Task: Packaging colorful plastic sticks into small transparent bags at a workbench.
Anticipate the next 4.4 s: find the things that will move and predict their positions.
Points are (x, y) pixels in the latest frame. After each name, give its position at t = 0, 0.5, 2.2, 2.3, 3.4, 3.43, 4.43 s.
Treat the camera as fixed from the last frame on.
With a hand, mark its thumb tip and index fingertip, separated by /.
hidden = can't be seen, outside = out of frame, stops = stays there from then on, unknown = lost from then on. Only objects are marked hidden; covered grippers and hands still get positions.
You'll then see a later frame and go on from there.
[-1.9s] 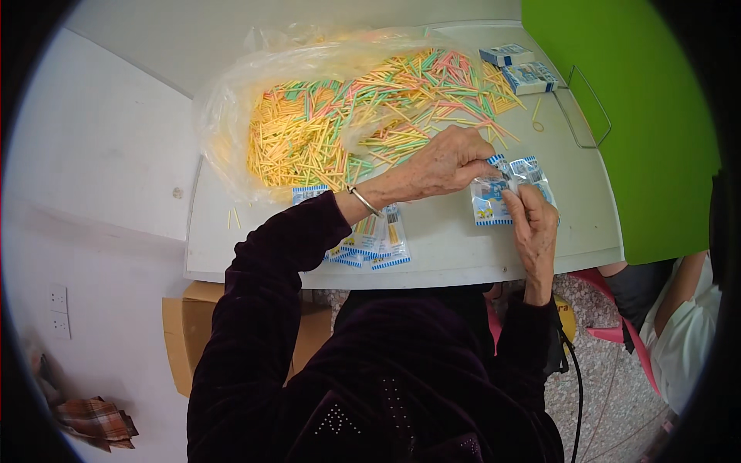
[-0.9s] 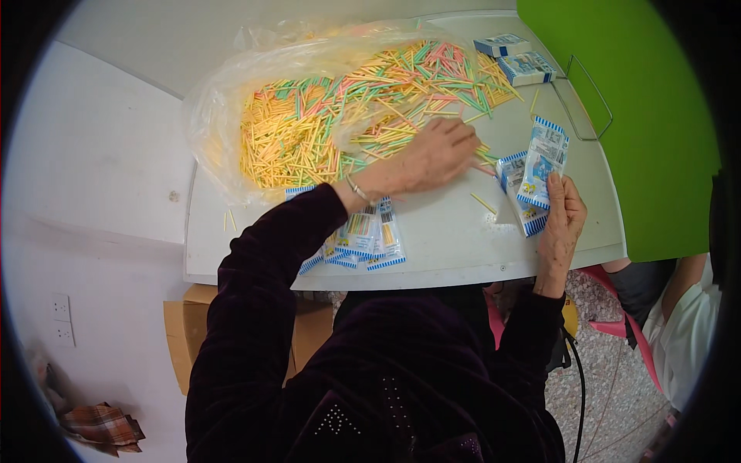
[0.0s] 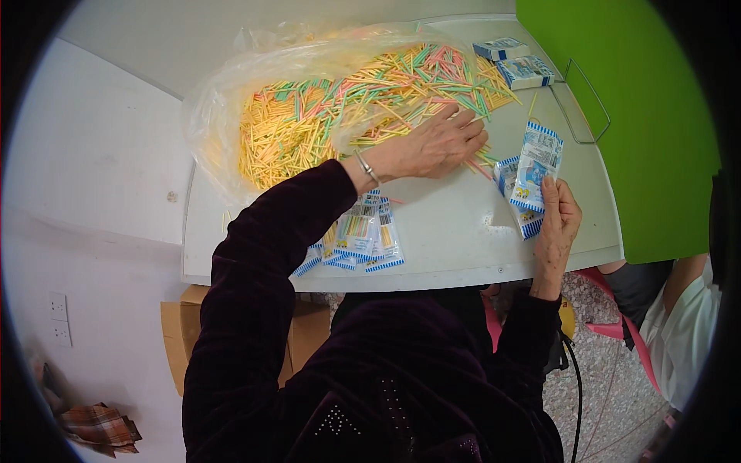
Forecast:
blue-striped clear bag: (536, 166) (536, 166) (517, 151) (494, 146) (462, 106) (463, 107) (430, 170)
bunch of multicolored sticks: hidden hidden (396, 103) (395, 97) (405, 115) (403, 111) (393, 102)
left hand: (465, 149)/(478, 136) (478, 156)/(479, 146) (397, 110)/(395, 111) (391, 96)/(393, 100) (397, 90)/(418, 95) (389, 85)/(411, 92) (390, 80)/(420, 94)
right hand: (546, 179)/(533, 184) (547, 179)/(534, 187) (528, 167)/(518, 182) (507, 159)/(495, 165) (471, 117)/(462, 111) (473, 117)/(465, 112) (446, 171)/(453, 185)

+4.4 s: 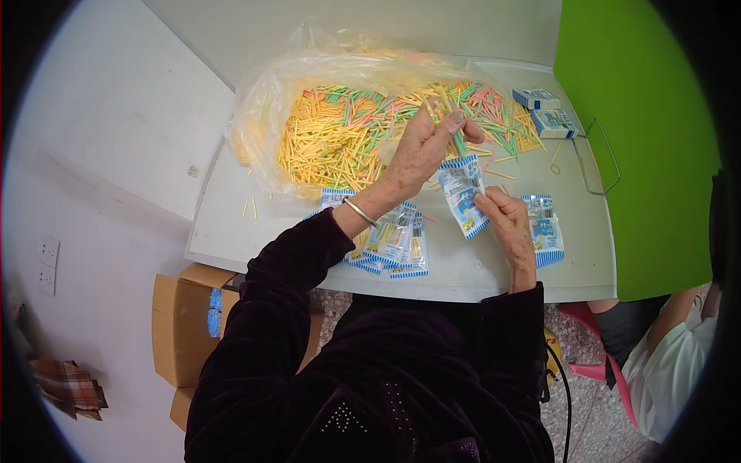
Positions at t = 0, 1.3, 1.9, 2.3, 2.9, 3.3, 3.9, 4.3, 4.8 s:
blue-striped clear bag: (464, 196) (463, 196) (464, 200) (467, 189) (471, 187) (467, 191) (472, 195) (455, 200) (392, 210)
bunch of multicolored sticks: (453, 130) (441, 145) (449, 153) (466, 192) (469, 193) (465, 199) (472, 200) (455, 205) (391, 218)
left hand: (458, 110)/(473, 128) (443, 135)/(462, 142) (463, 150)/(472, 154) (450, 135)/(456, 127) (470, 172)/(476, 150) (474, 181)/(480, 157) (477, 187)/(484, 160) (462, 193)/(468, 171) (401, 206)/(408, 186)
right hand: (479, 198)/(481, 212) (478, 199)/(479, 212) (478, 201)/(480, 215) (481, 196)/(472, 196) (483, 194)/(473, 184) (469, 204)/(462, 196) (466, 204)/(460, 202) (446, 211)/(441, 213) (437, 216)/(445, 215)

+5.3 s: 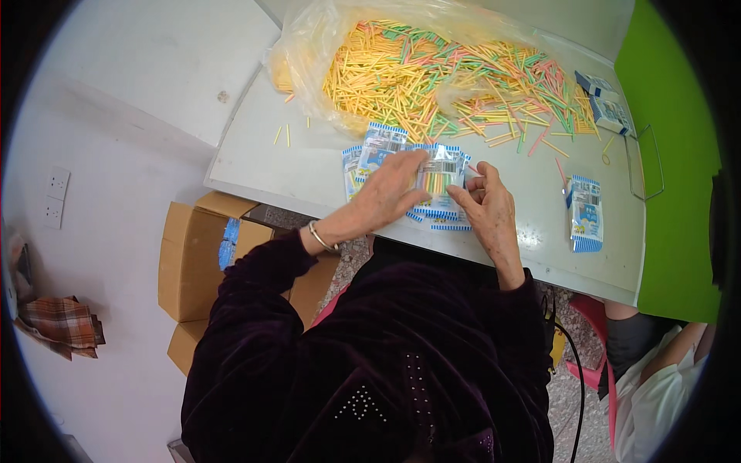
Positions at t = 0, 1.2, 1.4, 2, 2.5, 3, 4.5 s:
blue-striped clear bag: (439, 179) (440, 178) (456, 169) (474, 166) (496, 174) (487, 181) (487, 181)
blue-striped clear bag: (381, 148) (384, 102) (397, 98) (399, 105) (399, 105) (405, 108) (440, 156)
bunch of multicolored sticks: (438, 184) (450, 185) (465, 179) (481, 178) (499, 186) hidden hidden
filled bag of yellow sticks: (411, 176) (411, 176) (411, 176) (418, 172) (443, 186) (427, 186) (427, 186)
filled bag of colored sticks: hidden (464, 173) (480, 170) hidden hidden hidden hidden
left hand: (423, 199)/(424, 155) (374, 97)/(365, 80) (397, 111)/(379, 91) (424, 177)/(411, 147) (445, 182)/(443, 157) (401, 111)/(388, 86) (428, 130)/(430, 125)
right hand: (452, 190)/(477, 168) (464, 176)/(474, 159) (477, 171)/(487, 155) (492, 172)/(494, 153) (508, 178)/(512, 165) (470, 160)/(494, 135) (456, 156)/(455, 159)

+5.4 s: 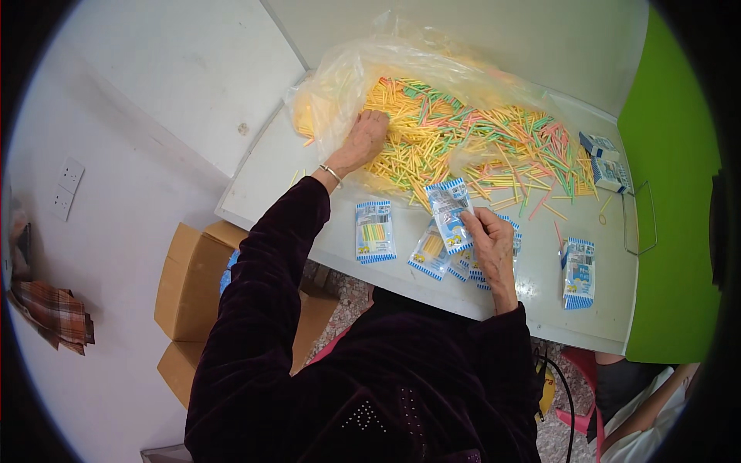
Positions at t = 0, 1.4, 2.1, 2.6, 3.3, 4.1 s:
blue-striped clear bag: (453, 214) (491, 157) (472, 196) (469, 206) (474, 213) (471, 219)
bunch of yellow sticks: hidden (445, 131) (457, 128) (451, 135) (445, 145) (444, 162)
left hand: (382, 132)/(383, 125) (449, 114)/(457, 125) (462, 105)/(478, 131) (456, 110)/(482, 138) (451, 123)/(474, 147) (452, 150)/(462, 157)
right hand: (466, 215)/(461, 218) (500, 163)/(496, 156) (481, 195)/(472, 196) (479, 205)/(470, 205) (483, 210)/(472, 209) (481, 214)/(469, 215)

